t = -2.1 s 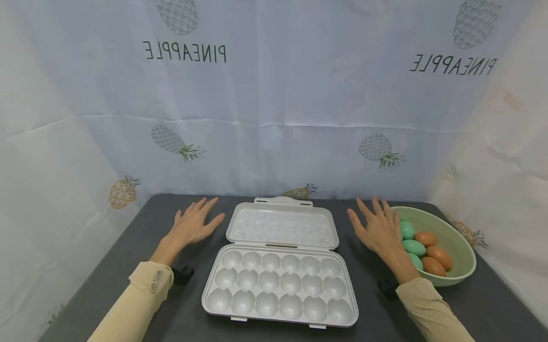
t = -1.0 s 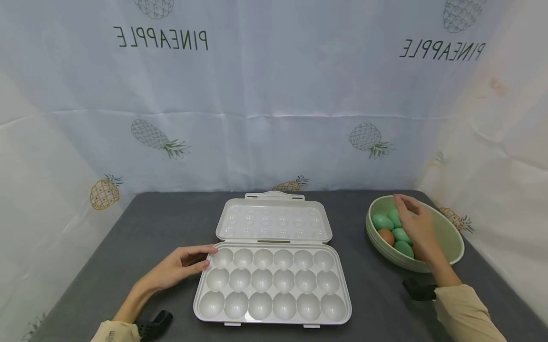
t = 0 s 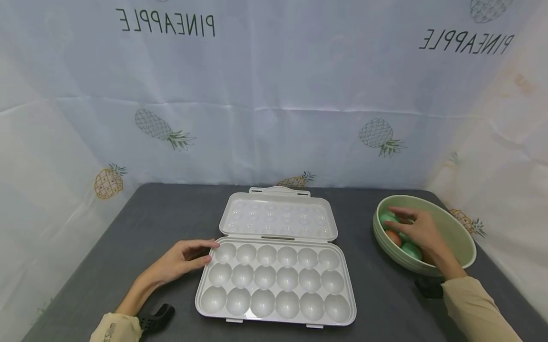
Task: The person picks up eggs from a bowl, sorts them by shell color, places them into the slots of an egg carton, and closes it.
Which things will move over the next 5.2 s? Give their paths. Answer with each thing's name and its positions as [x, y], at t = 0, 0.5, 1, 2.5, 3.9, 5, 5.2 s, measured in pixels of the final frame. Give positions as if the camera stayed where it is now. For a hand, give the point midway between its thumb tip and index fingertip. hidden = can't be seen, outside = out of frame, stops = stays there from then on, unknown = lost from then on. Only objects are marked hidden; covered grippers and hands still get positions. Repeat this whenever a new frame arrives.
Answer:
green egg: [388, 219] [388, 220] [392, 213] [248, 223] [231, 248] [227, 253] [227, 253]
right hand: [388, 217] [384, 220] [393, 210] [241, 224] [221, 250] [218, 256] [219, 254]

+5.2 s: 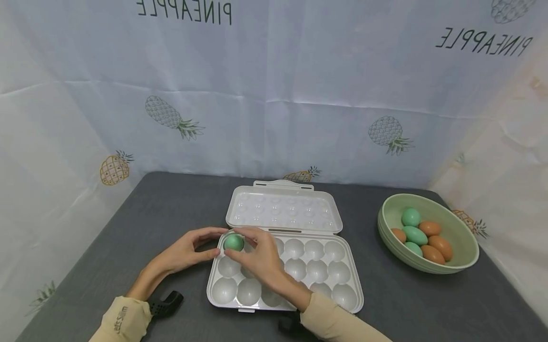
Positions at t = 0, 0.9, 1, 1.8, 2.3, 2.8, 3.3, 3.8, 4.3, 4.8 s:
green egg: [414, 235] [414, 235] [414, 235] [414, 235] [414, 235] [415, 231] [415, 231] [423, 223] [411, 204] [325, 204]
right hand: [226, 243] [345, 217] [363, 213] [422, 224] [416, 233] [415, 232] [415, 232] [426, 222] [411, 204] [323, 204]

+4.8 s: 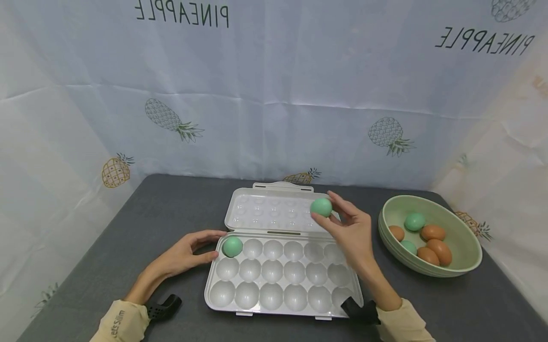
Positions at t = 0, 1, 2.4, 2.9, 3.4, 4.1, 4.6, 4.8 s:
green egg: [321, 207] [252, 237] [252, 246] stops
right hand: [321, 206] [246, 238] [244, 249] [244, 250] [245, 248] [260, 245] [312, 234] [345, 225]

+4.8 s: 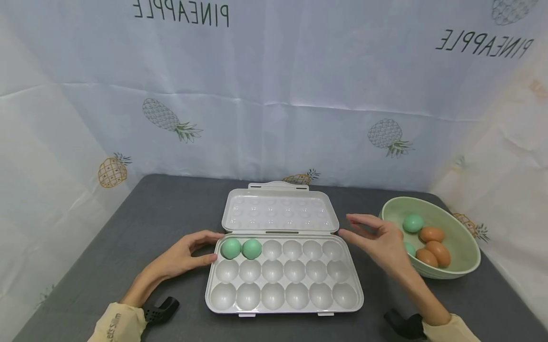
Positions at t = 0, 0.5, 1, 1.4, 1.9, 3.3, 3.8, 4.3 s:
green egg: [408, 249] [408, 249] [408, 249] [408, 249] [409, 238] [401, 229] [387, 211] [340, 210]
right hand: [345, 227] [400, 234] [405, 238] [402, 242] [397, 240] [403, 232] [390, 212] [340, 213]

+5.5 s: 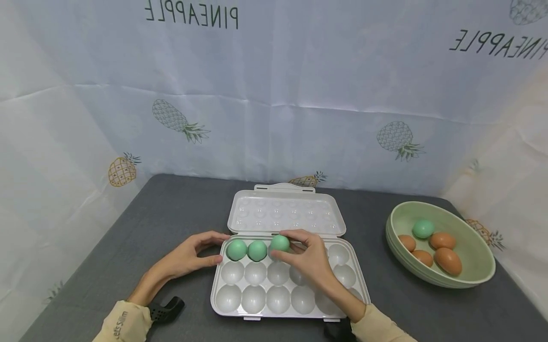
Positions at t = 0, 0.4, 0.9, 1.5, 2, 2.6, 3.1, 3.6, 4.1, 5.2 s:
right hand: [274, 246] [273, 248] [272, 253] [270, 253] [279, 250] [363, 212] [426, 199] [429, 211] [425, 222] [419, 217]

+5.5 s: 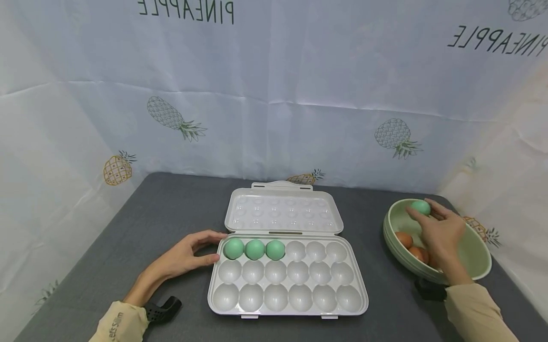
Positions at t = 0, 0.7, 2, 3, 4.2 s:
green egg: [420, 209] [369, 197] [296, 246] stops
right hand: [421, 203] [370, 194] [292, 245] [290, 247] [315, 234]

